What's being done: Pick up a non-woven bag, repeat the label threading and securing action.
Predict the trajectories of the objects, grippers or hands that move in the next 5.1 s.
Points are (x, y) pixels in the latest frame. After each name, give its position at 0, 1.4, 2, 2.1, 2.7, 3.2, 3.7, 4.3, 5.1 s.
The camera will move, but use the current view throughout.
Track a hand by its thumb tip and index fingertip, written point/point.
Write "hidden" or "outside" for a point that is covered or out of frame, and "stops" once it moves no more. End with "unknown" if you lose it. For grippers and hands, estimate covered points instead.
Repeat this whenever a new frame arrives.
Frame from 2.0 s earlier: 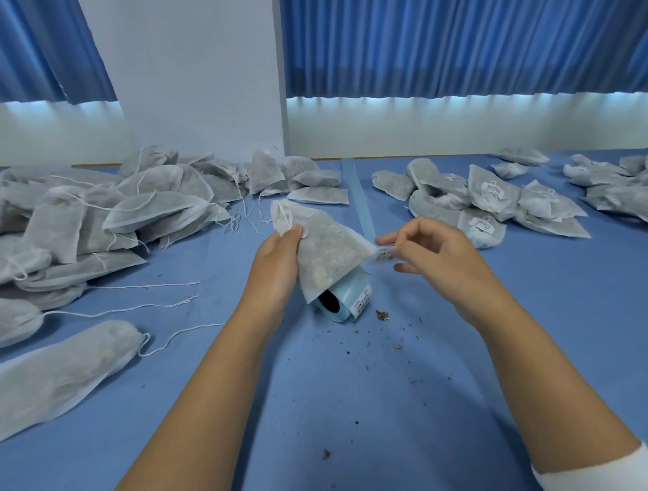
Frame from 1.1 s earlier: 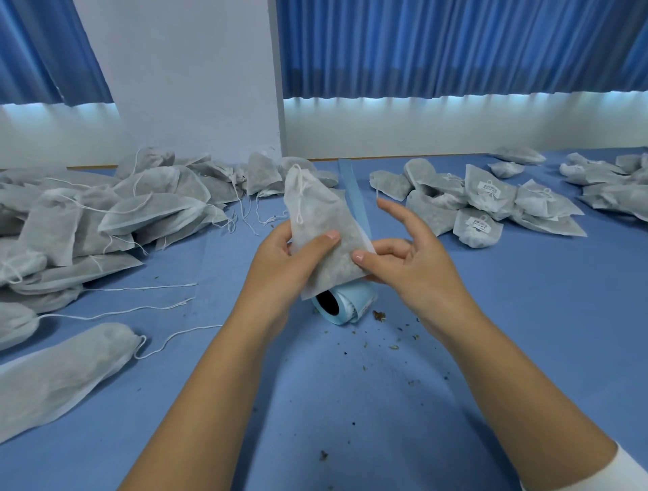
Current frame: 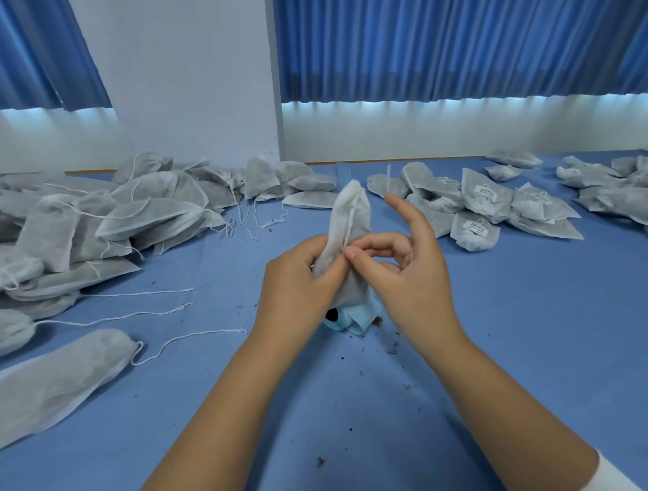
white non-woven drawstring bag: (347, 246) (345, 237) (339, 238) (342, 241) (365, 249) (344, 241) (333, 245) (334, 257) (344, 262)
white barcode label: (389, 179) (396, 184) (393, 177) (393, 176) (429, 187) (389, 193) (371, 214) (372, 231) (360, 262)
left hand: (347, 250)/(354, 253) (348, 252)/(351, 242) (339, 254)/(345, 251) (343, 261)/(351, 257) (351, 274)/(371, 262) (358, 263)/(350, 246) (340, 264)/(337, 254) (340, 273)/(344, 261) (363, 249)/(359, 260)
right hand: (348, 250)/(383, 195) (353, 248)/(387, 192) (377, 227)/(397, 193) (369, 236)/(395, 193) (396, 231)/(429, 197) (356, 247)/(386, 207) (386, 222)/(386, 224) (377, 237)/(385, 242) (358, 250)/(363, 253)

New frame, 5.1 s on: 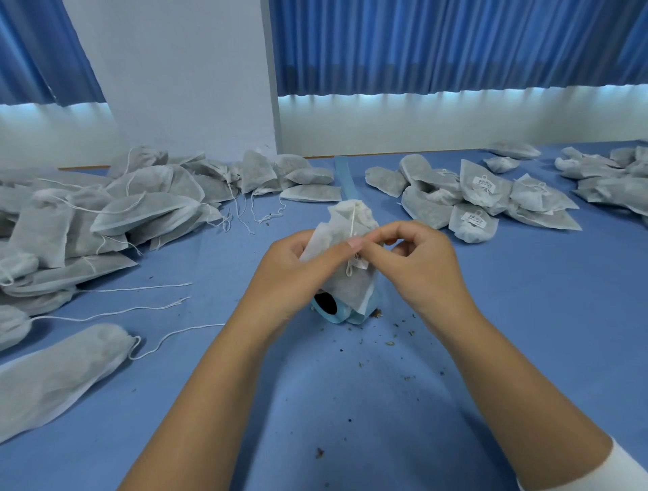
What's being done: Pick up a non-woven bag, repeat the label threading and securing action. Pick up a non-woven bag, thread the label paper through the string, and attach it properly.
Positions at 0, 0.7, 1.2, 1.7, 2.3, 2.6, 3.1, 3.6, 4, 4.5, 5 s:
white non-woven drawstring bag: (342, 255) (344, 246) (326, 235) (449, 196) stops
white non-woven drawstring bag: (312, 192) (312, 192) (312, 192) (312, 192) (312, 192) (212, 175) (66, 188) hidden (221, 286) (224, 296) (242, 288)
white barcode label: (358, 255) (349, 241) (329, 231) (448, 196) stops
left hand: (360, 240)/(357, 251) (337, 236)/(342, 237) (317, 226)/(322, 246) (274, 226)/(285, 226) (243, 248)/(253, 243) (247, 237)/(254, 235) (239, 212)/(247, 217) (279, 237)/(298, 249) (302, 249)/(293, 276) (308, 243)/(314, 254) (303, 214)/(321, 212)
right hand: (356, 242)/(361, 244) (361, 234)/(354, 243) (352, 254)/(350, 235) (371, 213)/(349, 206) (333, 221)/(333, 207) (319, 197)/(324, 208) (289, 247)/(265, 251) (312, 232)/(277, 201) (313, 245)/(305, 239) (327, 234)/(324, 239) (328, 225)/(326, 225)

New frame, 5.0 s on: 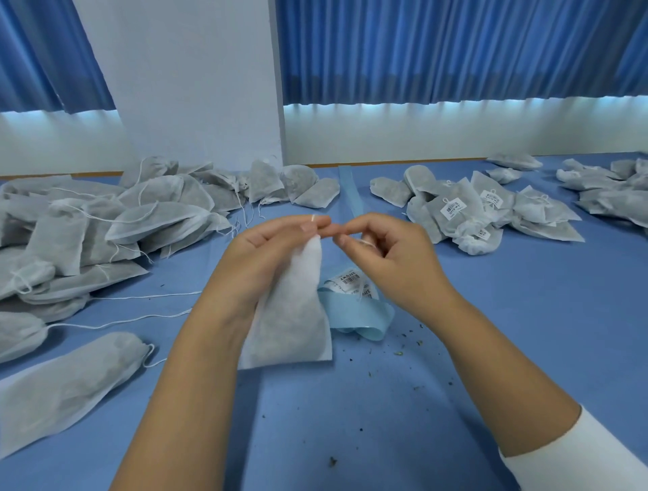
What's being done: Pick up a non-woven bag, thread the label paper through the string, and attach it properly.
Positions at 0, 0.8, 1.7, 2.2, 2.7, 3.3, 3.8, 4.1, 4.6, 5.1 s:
white non-woven drawstring bag: (290, 309) (293, 326) (295, 320) (294, 320) (293, 319) (293, 322) (297, 321) (296, 318) (296, 316) (295, 332)
left hand: (317, 228)/(335, 226) (325, 245)/(344, 257) (332, 250)/(336, 261) (323, 248)/(332, 255) (324, 247)/(334, 255) (322, 252)/(331, 262) (335, 249)/(340, 257) (333, 242)/(338, 246) (327, 238)/(333, 240) (320, 251)/(347, 260)
right hand: (340, 237)/(337, 237) (352, 243)/(346, 212) (343, 245)/(347, 237) (322, 252)/(343, 241) (327, 255)/(343, 241) (339, 259)/(339, 250) (333, 257)/(347, 239) (331, 249)/(339, 245) (330, 246)/(329, 240) (343, 238)/(339, 240)

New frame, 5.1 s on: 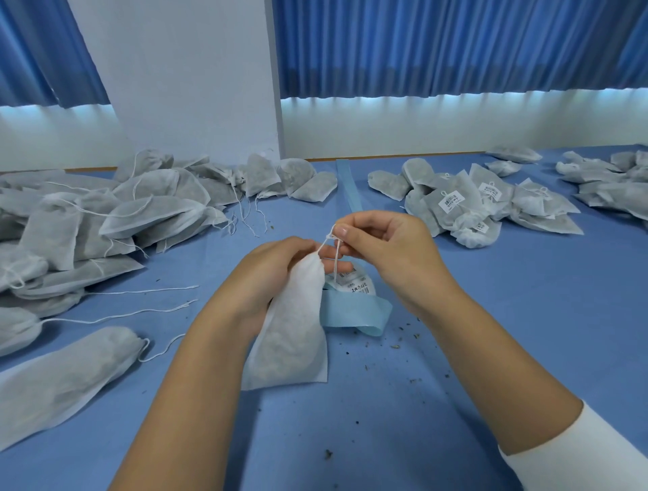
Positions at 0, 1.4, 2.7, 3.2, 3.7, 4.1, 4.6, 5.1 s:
white non-woven drawstring bag: (291, 326) (306, 291) (280, 253) (298, 263) (311, 282) (310, 272) (314, 284) (316, 286)
label roll with blue backing: (352, 300) (352, 300) (347, 295) (360, 290) (361, 289) (355, 286) (358, 291) (359, 291)
left hand: (316, 244)/(343, 253) (312, 246)/(314, 256) (274, 235)/(276, 234) (297, 244)/(306, 241) (313, 267)/(322, 270) (308, 256)/(315, 261) (317, 264)/(322, 269) (320, 267)/(323, 273)
right hand: (339, 231)/(335, 233) (386, 191)/(382, 194) (353, 291)/(345, 266) (341, 255)/(347, 266) (366, 265)/(360, 242) (348, 264)/(349, 243) (355, 262)/(349, 258) (354, 261)/(351, 258)

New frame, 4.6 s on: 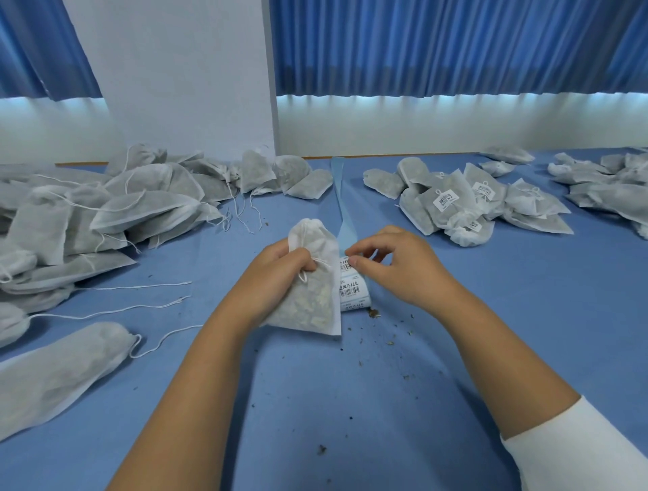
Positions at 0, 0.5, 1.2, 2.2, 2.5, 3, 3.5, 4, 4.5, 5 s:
white non-woven drawstring bag: (309, 280) (311, 282) (311, 282) (308, 280) (306, 277) (328, 279) (351, 256) (349, 262) (341, 253) (330, 253)
white barcode label: (348, 265) (349, 265) (351, 266) (352, 261) (359, 238) (367, 168) (407, 174) (408, 174) (409, 173) (336, 240)
label roll with blue backing: (352, 286) (354, 287) (356, 288) (356, 285) (371, 289) stops
left hand: (312, 260)/(316, 265) (315, 263)/(317, 270) (316, 262)/(316, 269) (313, 262)/(316, 270) (312, 262)/(321, 259) (344, 265)/(351, 255) (355, 258)/(352, 246) (353, 263)/(355, 253) (333, 255)/(335, 247) (336, 248)/(329, 243)
right hand: (350, 259)/(344, 255) (349, 258)/(346, 255) (352, 256)/(349, 253) (357, 248)/(359, 253) (373, 233)/(373, 239) (337, 239)/(358, 186) (373, 213)/(397, 183) (375, 210)/(400, 181) (397, 195)/(406, 183) (349, 240)/(341, 246)

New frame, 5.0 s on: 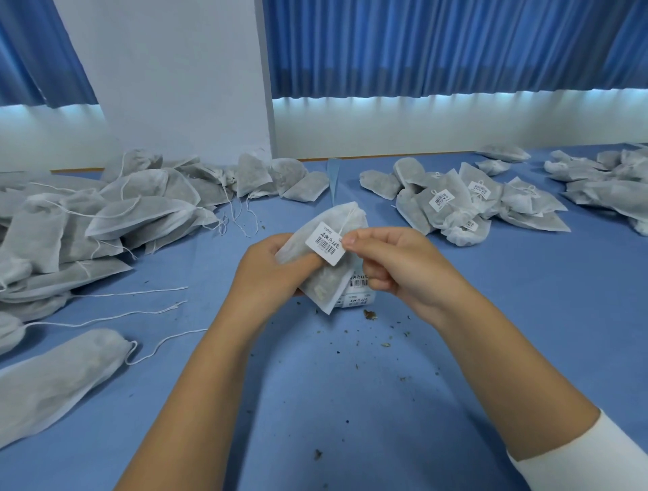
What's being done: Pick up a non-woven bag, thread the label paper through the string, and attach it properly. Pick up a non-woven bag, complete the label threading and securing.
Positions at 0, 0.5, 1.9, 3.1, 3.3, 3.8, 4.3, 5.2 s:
white non-woven drawstring bag: (326, 255) (334, 258) (314, 237) (504, 183) stops
white non-woven drawstring bag: (159, 227) (159, 227) (159, 227) (159, 227) (159, 227) (172, 241) (273, 252) (289, 283)
white barcode label: (327, 244) (341, 245) (314, 223) hidden hidden hidden hidden hidden
left hand: (330, 251)/(323, 246) (336, 260)/(328, 245) (294, 226)/(301, 241) (202, 242)/(203, 237) (199, 240)/(200, 236) (200, 224)/(191, 203) (263, 220)/(275, 222) (302, 229)/(309, 214)
right hand: (343, 243)/(335, 249) (344, 238)/(352, 248) (346, 245)/(335, 242) (202, 243)/(195, 235) (199, 233)/(203, 245) (237, 194)/(226, 191) (292, 190)/(279, 184) (311, 241)/(303, 243)

